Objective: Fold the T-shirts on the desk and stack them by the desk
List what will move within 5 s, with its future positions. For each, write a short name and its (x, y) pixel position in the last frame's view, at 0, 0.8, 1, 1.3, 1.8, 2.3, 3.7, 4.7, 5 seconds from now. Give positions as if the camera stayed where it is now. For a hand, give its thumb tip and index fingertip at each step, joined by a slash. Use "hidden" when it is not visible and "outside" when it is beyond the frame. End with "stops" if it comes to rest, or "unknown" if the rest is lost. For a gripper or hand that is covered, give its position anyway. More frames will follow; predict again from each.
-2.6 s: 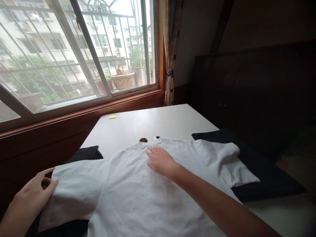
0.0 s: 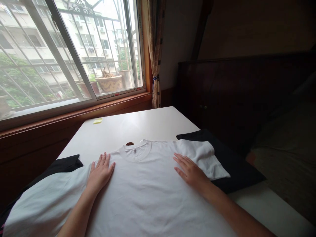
right hand: (177, 168)/(173, 158) (206, 152)/(214, 144) (206, 152)/(213, 149) (211, 152)/(212, 145) (198, 145)/(194, 139) (178, 177)/(172, 170) (207, 183)/(205, 184) (200, 184)/(205, 193) (200, 183)/(206, 193)

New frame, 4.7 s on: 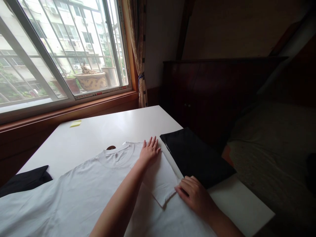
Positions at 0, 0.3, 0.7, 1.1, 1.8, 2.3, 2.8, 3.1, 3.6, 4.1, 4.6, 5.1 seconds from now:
white T-shirt: (124, 204) (125, 203) (124, 203) (125, 208) (125, 215) (124, 213) (125, 208) (125, 208) (125, 208) (124, 209) (121, 211) (124, 209)
left hand: (161, 150)/(161, 141) (167, 171)/(167, 156) (161, 154)/(160, 144) (152, 164)/(151, 152) (89, 175)/(87, 164) (90, 172)/(89, 162) (93, 163)/(91, 154) (85, 164)/(88, 157) outside outside (25, 185)/(33, 166) (59, 223)/(66, 202)
right hand: (178, 186)/(182, 194) (178, 184)/(183, 194) (178, 185)/(183, 194) (178, 185)/(183, 194) (163, 175)/(165, 179) (138, 157)/(139, 147) (139, 150)/(140, 141) (141, 148)/(141, 141) (143, 147)/(141, 143) stops

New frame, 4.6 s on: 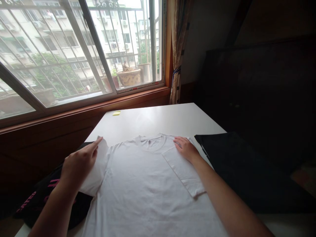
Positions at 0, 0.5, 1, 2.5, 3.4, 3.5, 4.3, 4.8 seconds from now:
white T-shirt: (155, 193) (155, 193) (156, 195) (151, 191) (150, 195) (151, 194) (150, 184) (151, 173)
left hand: (97, 149)/(101, 138) (114, 181)/(117, 169) (97, 197)/(98, 182) (94, 204)/(101, 190) (122, 184)/(125, 170) (127, 175)/(127, 162) (127, 155)/(124, 146) unknown
right hand: (177, 144)/(173, 141) (176, 144)/(173, 141) (143, 159)/(142, 152) (110, 157)/(110, 148) (181, 166)/(178, 155) (181, 167)/(180, 155) (171, 150)/(173, 140) (168, 140)/(170, 132)

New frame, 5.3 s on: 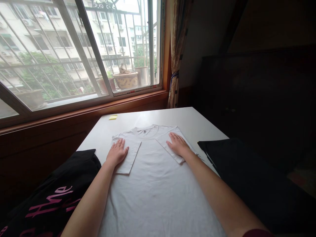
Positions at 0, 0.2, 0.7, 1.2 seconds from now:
left hand: (128, 148)/(124, 141) (127, 147)/(124, 140) (127, 148)/(124, 141) (127, 156)/(127, 149)
right hand: (167, 142)/(169, 134) (168, 141)/(169, 134) (176, 146)/(174, 139) (184, 160)/(182, 150)

